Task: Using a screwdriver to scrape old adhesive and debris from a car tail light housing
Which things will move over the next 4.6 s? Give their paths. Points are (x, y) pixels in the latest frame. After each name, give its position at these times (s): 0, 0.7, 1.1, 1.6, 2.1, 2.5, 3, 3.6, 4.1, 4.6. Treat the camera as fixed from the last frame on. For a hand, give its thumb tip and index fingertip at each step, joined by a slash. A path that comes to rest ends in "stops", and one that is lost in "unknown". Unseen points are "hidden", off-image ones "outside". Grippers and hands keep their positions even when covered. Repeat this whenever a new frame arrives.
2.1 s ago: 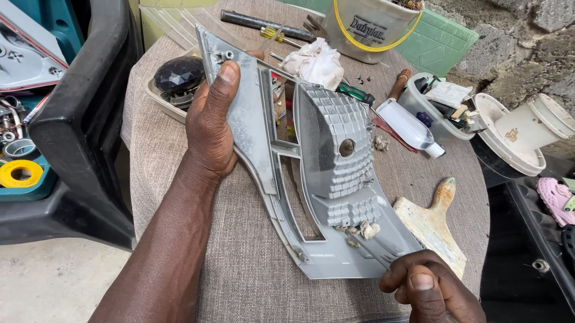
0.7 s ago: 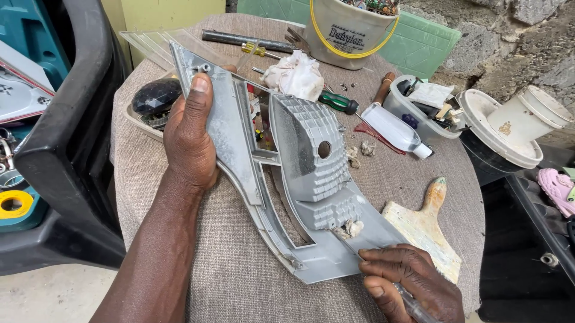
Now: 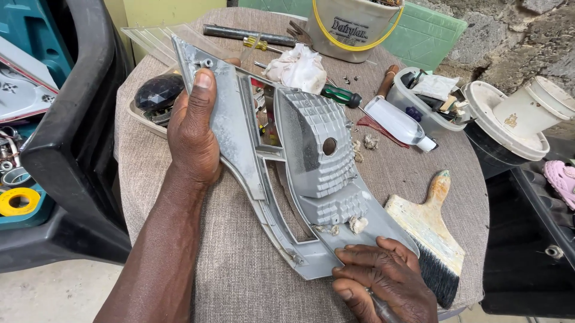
grey tail light housing: (289, 166) (289, 165) (297, 169) (330, 155) (338, 154) (332, 163) (336, 159) (372, 147) (361, 153) (358, 170)
clear-handled screwdriver: (374, 299) (386, 287) (407, 292) (462, 316) (412, 284) (372, 282) (372, 273) (362, 260) (342, 255) (355, 283)
small dirty cloth wad: (350, 226) (352, 238) (361, 246) (357, 237) (355, 237) (358, 236) (356, 240) (344, 251) (346, 256) (348, 261)
left hand: (206, 73)/(236, 60) (197, 79)/(231, 60) (205, 80)/(242, 58) (281, 91)/(284, 38) (296, 108)/(296, 40) (267, 104)/(268, 46) (268, 87)/(292, 79) outside (441, 84)/(374, 75) (429, 85)/(361, 81)
right hand: (346, 276)/(340, 269) (433, 293)/(400, 285) (471, 299)/(430, 303) (449, 280)/(419, 281) (385, 255)/(385, 235) (359, 243)/(357, 222) (349, 254)/(346, 227) (336, 249)/(341, 248) (332, 239)/(332, 235) (350, 268)/(346, 260)

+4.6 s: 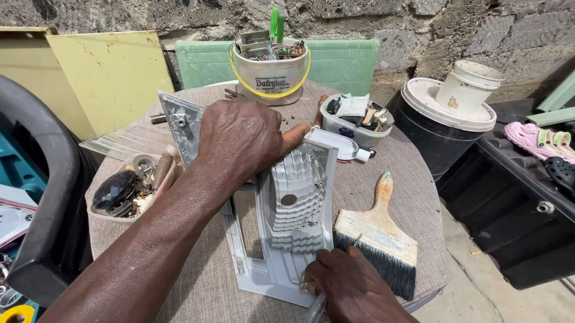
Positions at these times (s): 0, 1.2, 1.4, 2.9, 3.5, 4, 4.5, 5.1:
grey tail light housing: (279, 206) (268, 218) (274, 218) (273, 222) (276, 225) (279, 232) stops
clear-handled screwdriver: (319, 303) (348, 306) (342, 308) (352, 318) outside (335, 311) (324, 317) outside
small dirty cloth wad: (305, 285) (330, 317) (323, 319) outside outside outside outside outside
left hand: (307, 127)/(258, 138) (298, 127)/(258, 139) (306, 127)/(267, 136) (300, 131)/(274, 142) (305, 132)/(275, 143) (310, 141)/(285, 149) (315, 139)/(293, 149) (322, 143)/(297, 150)
right hand: (310, 291)/(308, 284) (345, 313)/(337, 295) (334, 316)/(327, 298) (348, 322)/(340, 298) outside/(343, 306) (325, 312)/(311, 310) (335, 317)/(315, 307) outside/(314, 322)

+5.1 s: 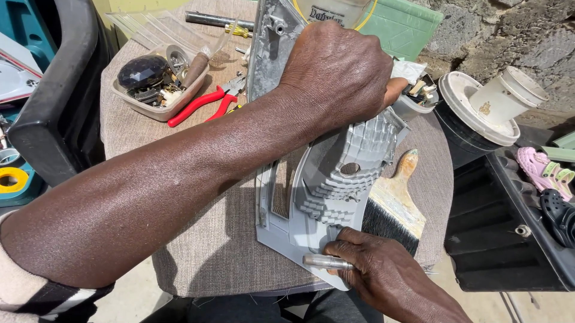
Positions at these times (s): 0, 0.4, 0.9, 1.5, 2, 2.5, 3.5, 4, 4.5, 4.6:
grey tail light housing: (319, 166) (321, 166) (317, 155) (277, 135) (310, 130) (312, 122) (287, 124) (310, 123) (306, 128) (309, 131)
clear-handled screwdriver: (338, 263) (369, 262) (394, 247) (419, 177) (366, 211) (314, 207) (311, 227) stops
small dirty cloth wad: (332, 263) (336, 265) (363, 233) (374, 165) (339, 198) (327, 197) (308, 195) hidden hidden hidden
left hand: (403, 79)/(367, 81) (400, 84)/(359, 78) (336, 34)/(286, 62) (231, 91)/(204, 86) (244, 148)/(207, 136) (263, 153)/(218, 149) (240, 168)/(223, 135) (248, 185)/(244, 166) (241, 192)/(231, 162) (239, 193)/(230, 160)
right hand: (346, 271)/(322, 255) (349, 267)/(348, 265) (368, 238)/(364, 231) (381, 178)/(378, 163) (354, 214)/(349, 194) (310, 215)/(309, 202) (315, 196)/(313, 190) (318, 176)/(321, 181) (317, 181)/(317, 174) (312, 176)/(313, 178)

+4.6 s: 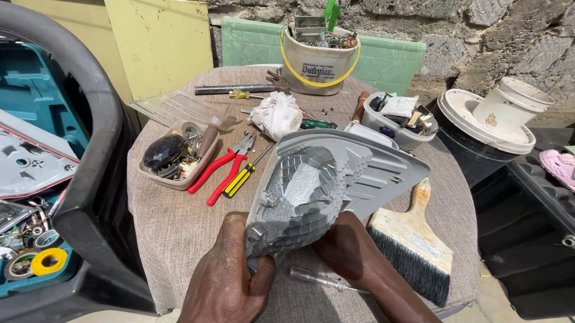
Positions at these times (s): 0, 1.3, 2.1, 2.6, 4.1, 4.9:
grey tail light housing: (319, 188) (320, 193) (327, 192) (308, 178) (300, 186) (288, 184)
small dirty cloth wad: hidden hidden (263, 282) (250, 278) hidden hidden
left hand: (262, 258)/(250, 226) (254, 227)/(265, 200) (261, 230)/(269, 227) (235, 214)/(234, 203) (236, 206)/(247, 200) (233, 205)/(252, 200)
right hand: (330, 222)/(331, 223) (284, 248)/(277, 238) (276, 277)/(268, 281) (261, 283)/(262, 270) (294, 240)/(298, 244) (313, 230)/(318, 250)

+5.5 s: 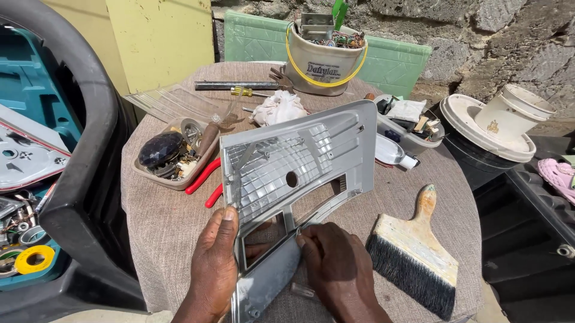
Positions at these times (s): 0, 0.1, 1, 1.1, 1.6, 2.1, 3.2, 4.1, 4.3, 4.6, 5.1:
clear-handled screwdriver: (307, 293) (307, 293) (334, 314) (344, 301) (298, 286) (325, 272) (343, 271) (311, 306) (327, 280) (323, 270) (319, 276)
small dirty cloth wad: (298, 233) (317, 217) (290, 254) (290, 254) (290, 254) (308, 249) (321, 262) stops
left hand: (228, 214)/(229, 205) (226, 216)/(227, 207) (232, 219)/(255, 220) (231, 218)/(254, 216) (233, 217)/(257, 223) (233, 218)/(256, 225) (233, 213)/(255, 218) (233, 217)/(257, 218) (231, 217)/(257, 217) (231, 217)/(259, 215) (233, 217)/(257, 220)
right hand: (301, 235)/(302, 244) (314, 228)/(317, 238) (366, 289)/(356, 281) (368, 304)/(364, 277) (375, 309)/(378, 314) (397, 305)/(393, 309) (384, 279)/(373, 287) (316, 278)/(319, 273) (335, 258)/(334, 249) (338, 257)/(333, 250) (336, 262)/(319, 249)

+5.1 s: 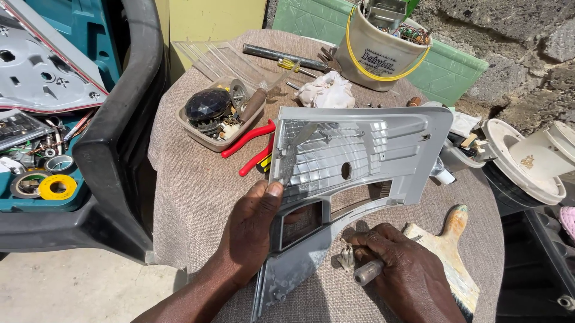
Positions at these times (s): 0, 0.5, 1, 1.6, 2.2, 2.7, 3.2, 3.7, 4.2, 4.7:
clear-handled screwdriver: (374, 268) (384, 260) (355, 244) (349, 240) (352, 246) (342, 255) (336, 264) (350, 280) (350, 273) (339, 266)
small dirty cloth wad: (347, 257) (366, 234) (340, 227) (342, 222) (343, 226) (335, 228) (323, 233) (327, 248) (332, 235) (325, 227)
left hand: (278, 187)/(297, 196) (277, 187)/(296, 194) (277, 188)/(291, 208) (277, 189)/(289, 205) (277, 186)/(284, 207) (275, 187)/(288, 208) (277, 186)/(286, 209) (275, 186)/(287, 201) (276, 187)/(277, 214) (276, 189)/(276, 214)
right hand: (361, 258)/(346, 241) (371, 247)/(379, 247) (349, 225)/(349, 226) (346, 223)/(347, 226) (345, 227)/(341, 226) (333, 236)/(330, 233) (324, 243)/(322, 254) (331, 248)/(331, 244) (332, 241)/(337, 241) (327, 247)/(321, 231)

